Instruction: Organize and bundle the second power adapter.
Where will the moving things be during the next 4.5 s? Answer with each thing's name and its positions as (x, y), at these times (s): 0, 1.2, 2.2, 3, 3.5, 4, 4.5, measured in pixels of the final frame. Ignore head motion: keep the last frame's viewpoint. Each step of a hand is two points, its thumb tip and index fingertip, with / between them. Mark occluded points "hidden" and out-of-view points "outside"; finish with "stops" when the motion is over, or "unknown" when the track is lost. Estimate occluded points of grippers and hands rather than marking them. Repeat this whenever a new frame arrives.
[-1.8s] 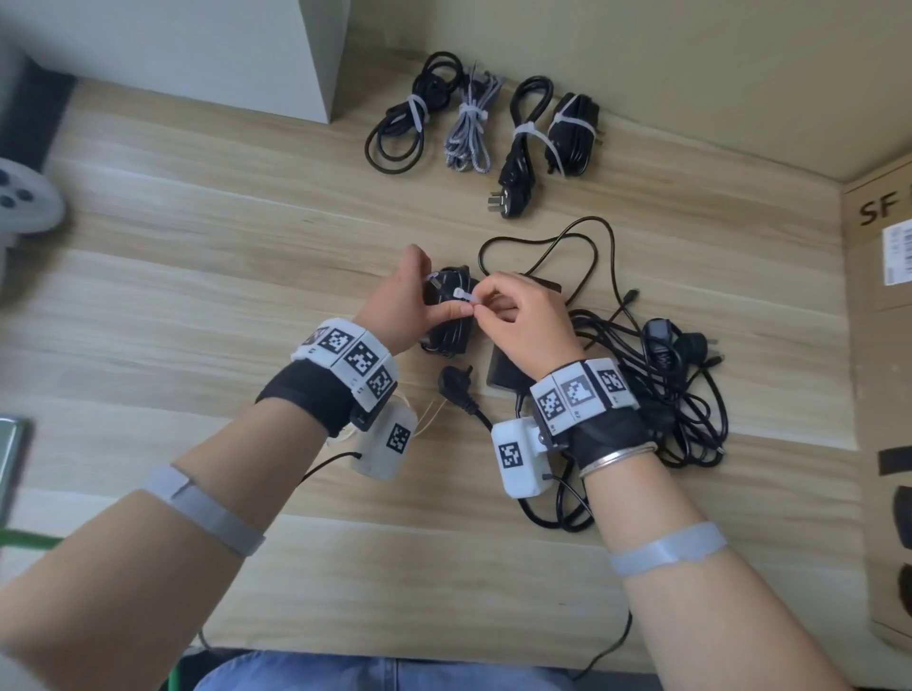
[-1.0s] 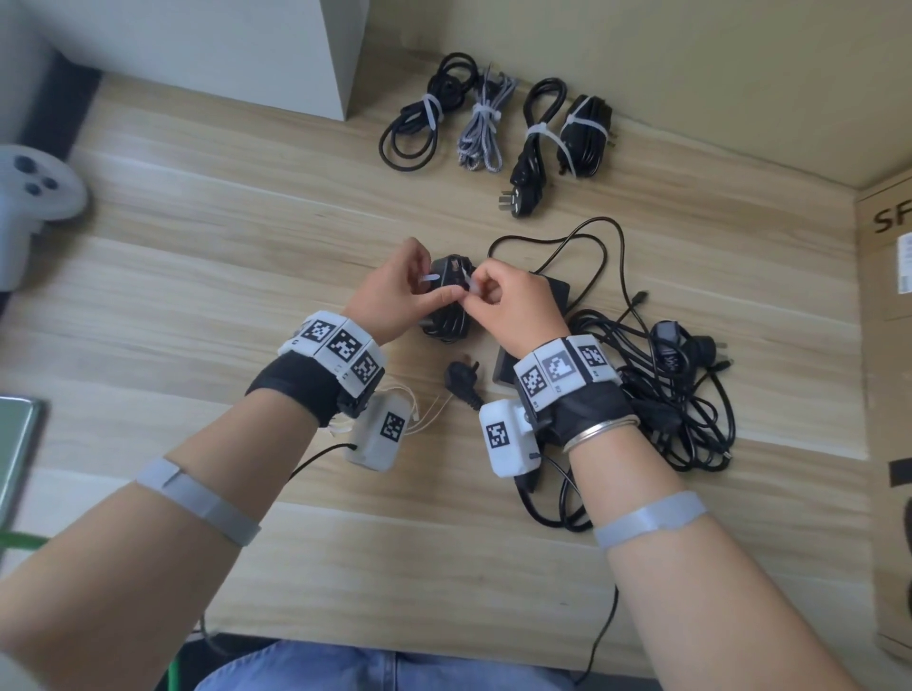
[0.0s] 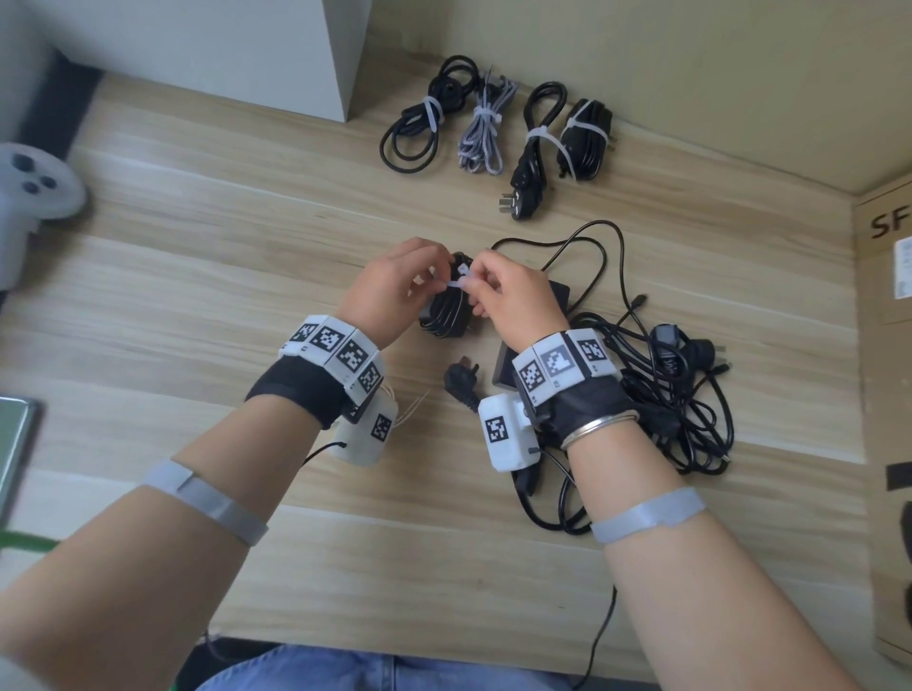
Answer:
black power adapter with wrapped cord: (449, 296) (451, 298) (469, 303) (625, 218) (681, 159) (654, 162) (652, 154)
left hand: (436, 281)/(442, 280) (456, 281)/(452, 272) (468, 283)/(471, 275) (633, 186)/(638, 175) (680, 142)/(686, 116) (641, 153)/(650, 137) (635, 156)/(664, 144)
right hand: (464, 276)/(475, 289) (471, 283)/(480, 287) (497, 265)/(489, 294) (661, 199)/(666, 182) (680, 172)/(693, 147) (654, 180)/(663, 156) (652, 171)/(670, 143)

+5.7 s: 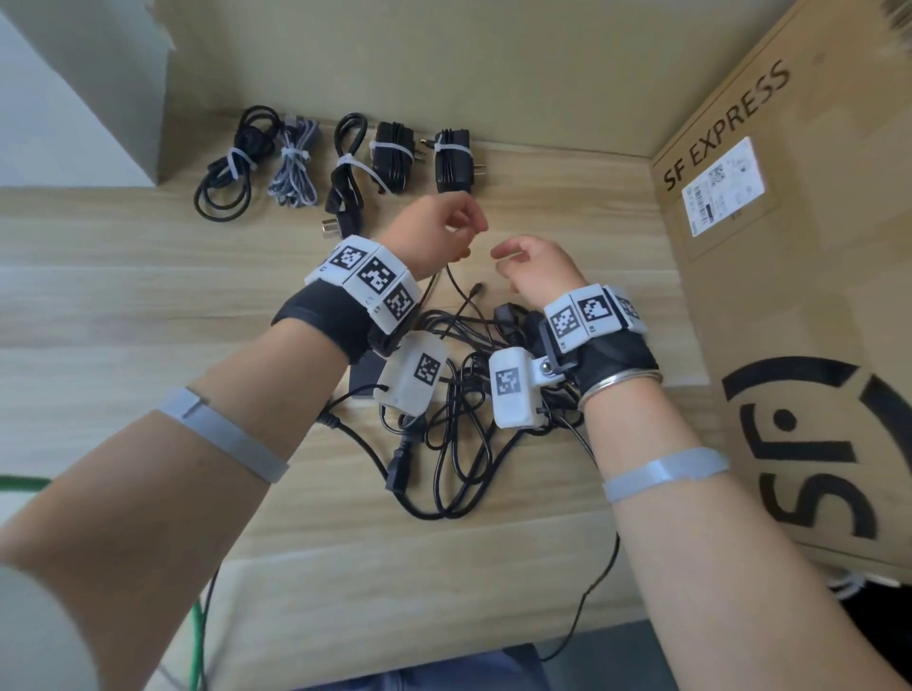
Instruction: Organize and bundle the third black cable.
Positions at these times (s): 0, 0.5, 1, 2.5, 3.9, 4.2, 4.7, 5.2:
thin black cable: (453, 288) (453, 288) (504, 240) (411, 243) (393, 224) (404, 236) (403, 230) (386, 224)
left hand: (471, 228)/(484, 232) (459, 270)/(473, 275) (466, 238)/(470, 244) (387, 228)/(394, 232) (408, 249)/(386, 242) (390, 245)/(391, 269) (425, 267)/(406, 255) (370, 235)/(383, 235)
right hand: (499, 263)/(487, 254) (480, 340)/(484, 325) (525, 269)/(516, 265) (425, 234)/(402, 220) (418, 249)/(403, 249) (427, 234)/(404, 221) (446, 211)/(428, 233) (405, 325)/(373, 303)

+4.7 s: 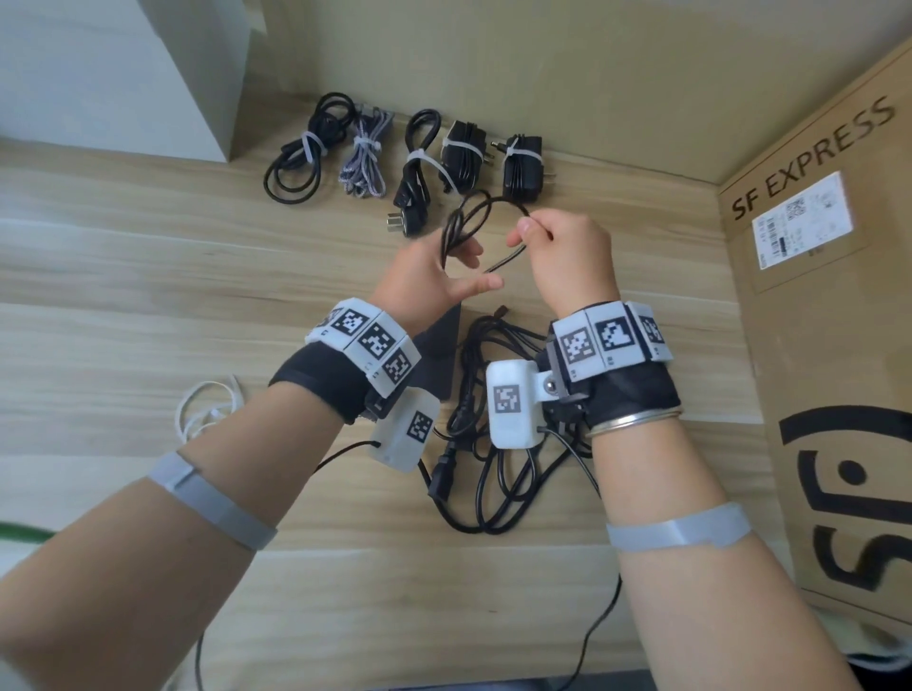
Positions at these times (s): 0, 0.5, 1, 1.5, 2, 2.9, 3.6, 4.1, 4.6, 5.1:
thin black cable: (465, 232) (449, 224) (438, 245) (406, 273) (333, 272) (224, 299) (249, 285) (285, 272) (325, 267) (351, 284)
white cable tie: hidden hidden hidden hidden hidden (273, 420) (326, 334) (357, 288) (362, 301) (360, 291)
left hand: (501, 272)/(479, 257) (447, 233)/(464, 235) (479, 275)/(434, 282) (418, 290)/(422, 299) (346, 268)/(345, 292) (236, 294)/(231, 330) (263, 280)/(256, 316) (302, 263)/(301, 296) (345, 260)/(354, 278) (345, 290)/(340, 298)
right hand: (530, 217)/(506, 238) (468, 329)/(437, 303) (476, 287)/(468, 289) (457, 249)/(450, 239) (360, 255)/(356, 239) (252, 405)/(259, 400) (326, 311)/(315, 307) (372, 299)/(360, 306) (365, 288)/(371, 328) (373, 305)/(373, 304)

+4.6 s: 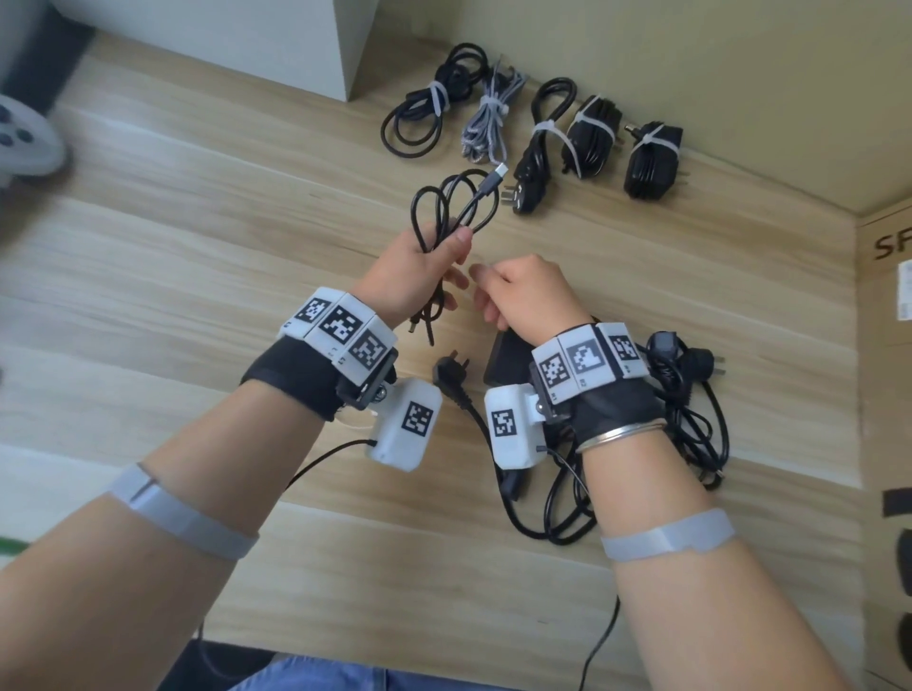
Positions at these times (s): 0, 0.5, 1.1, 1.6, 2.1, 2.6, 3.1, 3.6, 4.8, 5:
thin black cable: (445, 231) (453, 253) (455, 274) (453, 294) (451, 291) (452, 283) (451, 285) (452, 288) (455, 275) (452, 272)
white cable tie: (472, 275) (477, 263) (465, 248) (468, 252) (467, 258) (460, 264) (456, 262) (464, 266) (461, 266) (466, 260)
left hand: (466, 227)/(472, 249) (448, 259)/(437, 266) (465, 283)/(444, 262) (438, 270)/(450, 204) (452, 267)/(447, 263) (459, 264)/(451, 258) (464, 266)/(459, 263) (468, 265)/(464, 265) (446, 270)/(450, 265) (446, 266)/(449, 262)
right hand: (477, 262)/(475, 304) (486, 281)/(489, 280) (472, 251)/(470, 266) (480, 263)/(477, 270) (475, 253)/(472, 277) (465, 258)/(463, 279) (461, 262)/(471, 269) (469, 256)/(472, 275) (474, 240)/(479, 254) (488, 235)/(493, 253)

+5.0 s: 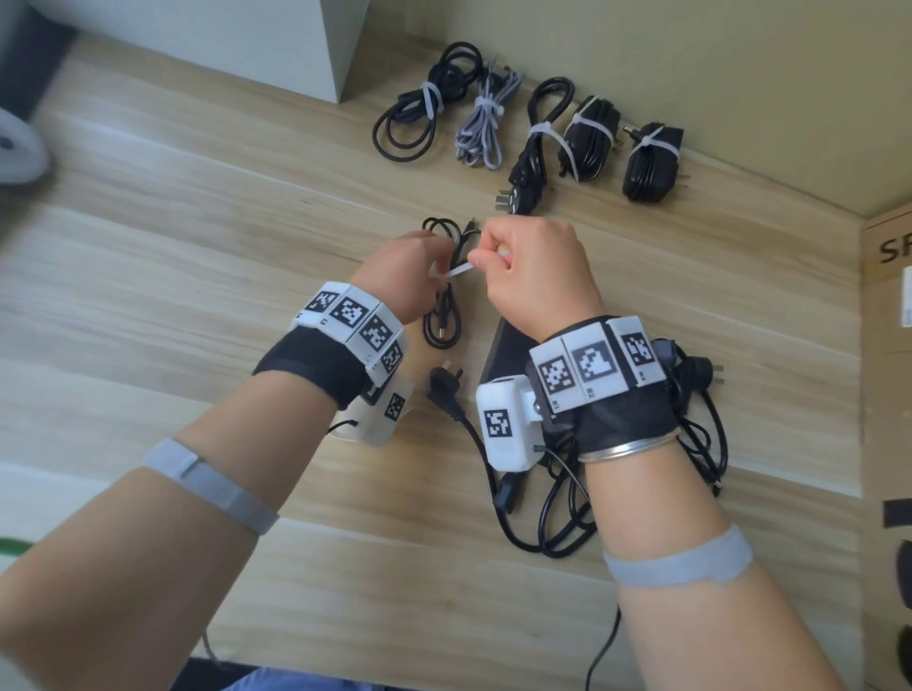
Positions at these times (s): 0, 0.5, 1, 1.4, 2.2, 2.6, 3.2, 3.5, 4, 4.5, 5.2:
thin black cable: (445, 282) (492, 232) (514, 240) (532, 239) (551, 270) (547, 279) (547, 275) (547, 279) (553, 273) (552, 275) (568, 258)
white cable tie: (459, 269) (499, 219) (524, 237) (541, 241) (551, 276) (546, 281) (546, 277) (546, 281) (552, 275) (559, 282) (590, 278)
left hand: (440, 274)/(442, 270) (483, 226)/(471, 221) (500, 240)/(502, 190) (505, 264)/(524, 258) (526, 252)/(535, 257) (525, 251)/(533, 259) (516, 248)/(533, 256) (518, 250)/(533, 260) (546, 261)/(536, 225) (558, 271)/(529, 259) (588, 253)/(563, 239)
right hand: (480, 245)/(486, 264) (530, 219)/(505, 223) (529, 255)/(510, 241) (544, 259)/(528, 244) (564, 287)/(558, 258) (558, 290)/(553, 261) (555, 293)/(551, 261) (555, 295)/(550, 264) (560, 291)/(563, 259) (555, 290)/(557, 262) (626, 299)/(609, 307)

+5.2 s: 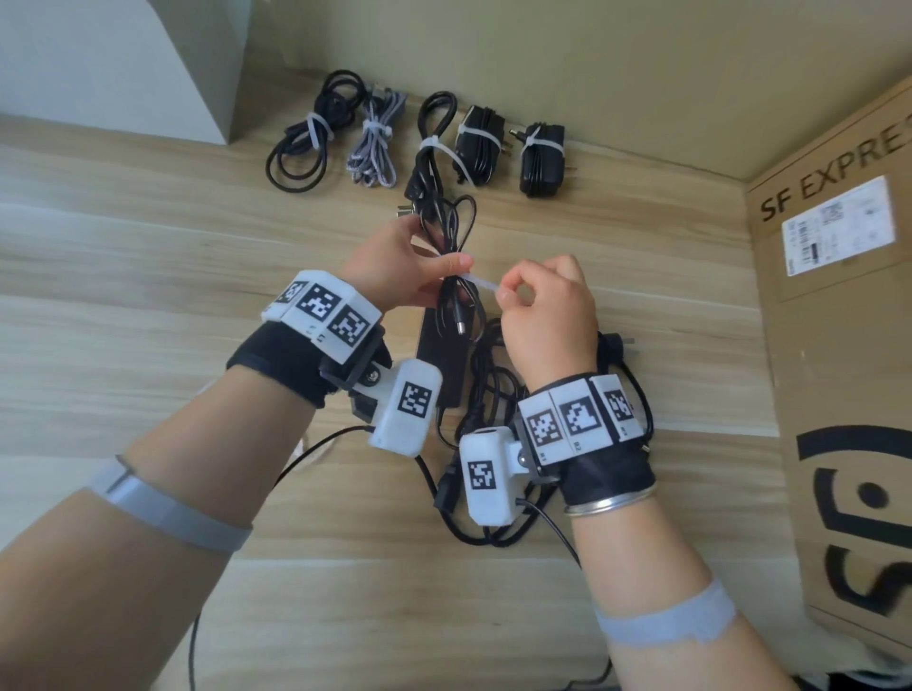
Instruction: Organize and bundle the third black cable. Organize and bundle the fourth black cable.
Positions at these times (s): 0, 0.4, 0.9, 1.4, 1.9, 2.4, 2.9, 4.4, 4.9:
thin black cable: (453, 265) (476, 271) (551, 277) (617, 204) (601, 180) (583, 183) stops
white cable tie: (477, 281) (502, 295) (567, 293) (622, 210) (607, 184) (595, 188) stops
thick black power cord: (506, 378) (506, 378) (506, 378) (506, 378) (506, 378) (506, 378) (506, 378) (581, 317) (595, 307)
left hand: (475, 257)/(451, 247) (500, 270)/(482, 249) (586, 271)/(556, 253) (620, 215)/(617, 190) (594, 198)/(599, 176) (584, 195)/(586, 179) (595, 212)/(603, 205) (541, 320)/(542, 301) (518, 330)/(541, 327)
right hand: (518, 293)/(504, 303) (557, 292)/(542, 301) (594, 287)/(601, 249) (620, 239)/(624, 201) (604, 209)/(603, 181) (595, 204)/(616, 172) (608, 230)/(603, 217) (613, 297)/(598, 298) (648, 289)/(636, 288)

